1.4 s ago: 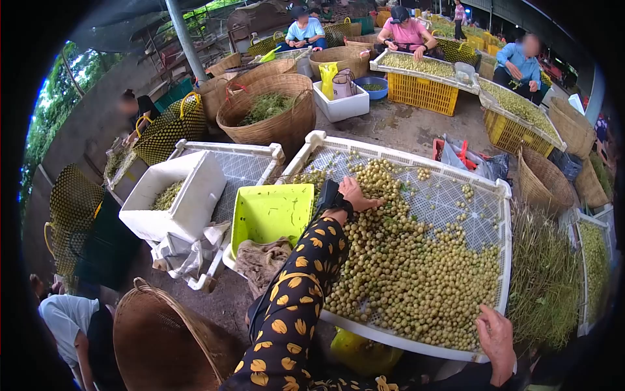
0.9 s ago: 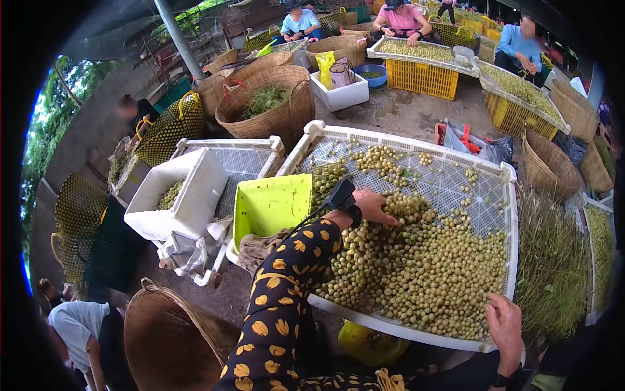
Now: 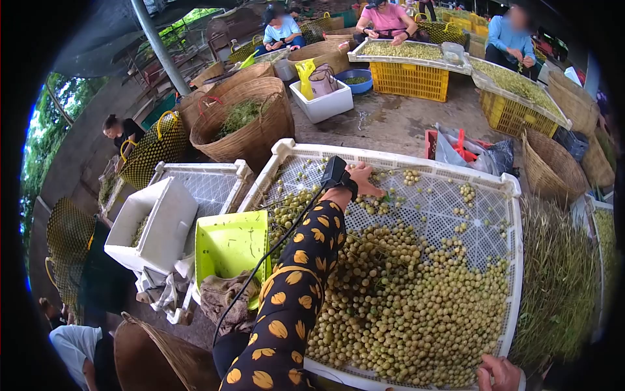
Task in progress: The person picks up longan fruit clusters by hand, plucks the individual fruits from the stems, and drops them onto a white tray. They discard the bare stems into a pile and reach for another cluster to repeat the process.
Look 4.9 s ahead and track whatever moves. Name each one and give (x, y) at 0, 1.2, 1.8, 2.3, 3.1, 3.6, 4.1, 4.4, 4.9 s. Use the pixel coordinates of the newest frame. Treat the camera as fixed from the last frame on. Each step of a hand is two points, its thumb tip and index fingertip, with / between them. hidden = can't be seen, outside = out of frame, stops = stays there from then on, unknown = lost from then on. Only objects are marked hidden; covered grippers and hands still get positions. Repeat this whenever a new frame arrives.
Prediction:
lime green plastic dustpan: (231, 246) (231, 246) (241, 247) (192, 228) (182, 227) stops
crumpled brown cloth: (228, 299) (228, 299) (243, 298) (188, 277) stops
pile of loose longans: (405, 298) (376, 303) (342, 302) (342, 302) (342, 302) (353, 310) (385, 313) (378, 342) (357, 347)
left hand: (382, 196)/(372, 168) (279, 303)/(288, 291) (197, 263)/(198, 258) (154, 231)/(152, 220) (208, 268)/(199, 256) (323, 217)/(317, 195) (357, 261)/(359, 257) (352, 294)/(357, 293) (347, 325)/(348, 315)
right hand: (483, 371)/(486, 358) (473, 381)/(478, 369) (462, 368)/(467, 357) (459, 364)/(462, 354) (461, 378)/(465, 366) (458, 377)/(462, 367) (448, 373)/(456, 357) (406, 320)/(428, 295) (452, 333)/(453, 331)

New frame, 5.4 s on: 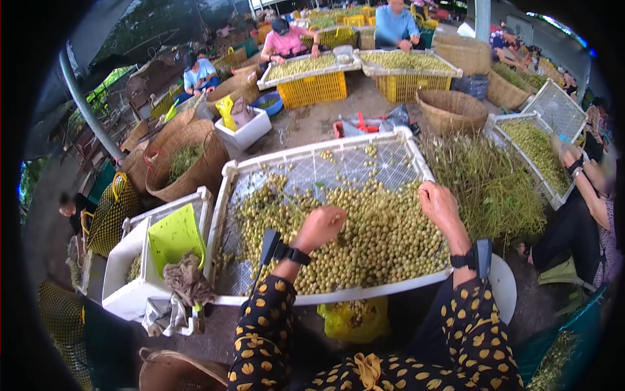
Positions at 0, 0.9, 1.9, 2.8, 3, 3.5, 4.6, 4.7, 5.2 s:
longan fruit cluster: (342, 217) (381, 203) (369, 199) (372, 202) (373, 203) (376, 209) (359, 205) (362, 208) (366, 204)
left hand: (343, 219)/(344, 212) (374, 206)/(376, 201) (365, 199)/(367, 202) (369, 204)/(371, 197) (372, 205)/(373, 201) (376, 214)/(376, 214) (356, 195)/(359, 196) (359, 197)/(361, 198) (362, 198)/(364, 194)
right hand: (423, 189)/(424, 191) (397, 188)/(391, 185) (398, 192)/(391, 189) (379, 208)/(378, 209) (378, 208)/(377, 210) (381, 206)/(380, 203) (372, 216)/(370, 204) (371, 217)/(369, 211) (377, 205)/(379, 194)

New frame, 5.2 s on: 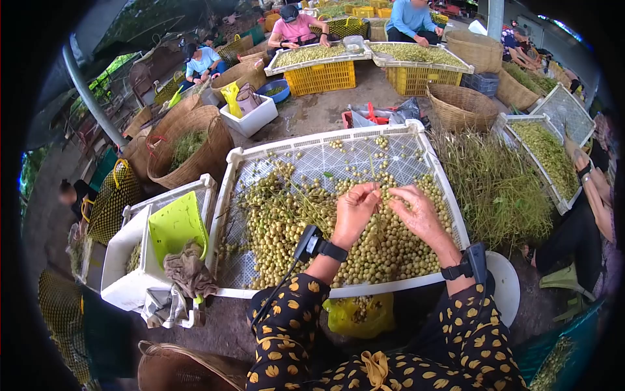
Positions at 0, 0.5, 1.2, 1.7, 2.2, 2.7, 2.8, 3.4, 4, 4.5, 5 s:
longan fruit cluster: (381, 197) (396, 201) (427, 193) hidden hidden hidden hidden hidden hidden hidden hidden
left hand: (377, 191)/(379, 187) (393, 208)/(388, 187) (388, 214)/(385, 220) (379, 197)/(383, 205) (374, 198)/(379, 206) (377, 198)/(382, 204) (377, 198)/(382, 205) (379, 201)/(387, 204) (385, 200)/(393, 203) (382, 200)/(387, 204) (378, 200)/(382, 201)
right hand: (393, 200)/(394, 188) (398, 206)/(396, 207) (423, 199)/(423, 199) (404, 210)/(405, 195) (385, 208)/(378, 205) (380, 207)/(378, 209) (380, 209)/(376, 207) (380, 215)/(374, 211) (386, 213)/(378, 211) (385, 211)/(382, 206) (384, 213)/(380, 214)

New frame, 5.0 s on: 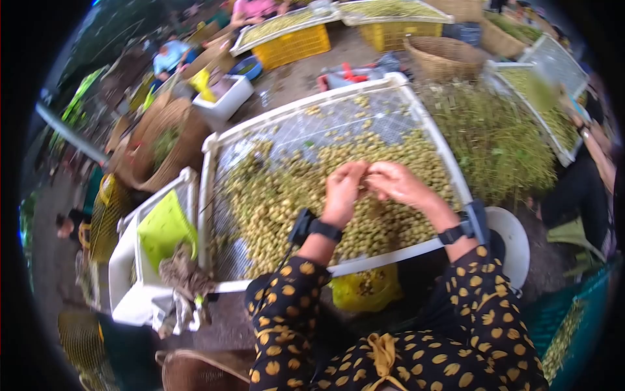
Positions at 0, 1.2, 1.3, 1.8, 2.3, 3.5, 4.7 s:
longan fruit cluster: (365, 180) (366, 177) (360, 176) (355, 171) (377, 170) (346, 163) (364, 169)
left hand: (362, 165)/(367, 166) (358, 161)/(365, 168) (353, 160)/(360, 166) (345, 154)/(352, 157) (375, 167)/(378, 177) (337, 148)/(341, 156) (355, 156)/(357, 164)
right hand: (370, 179)/(366, 181) (378, 179)/(379, 177) (385, 171)/(386, 167) (375, 175)/(379, 177) (383, 158)/(380, 162) (387, 161)/(386, 164) (370, 164)/(372, 162)

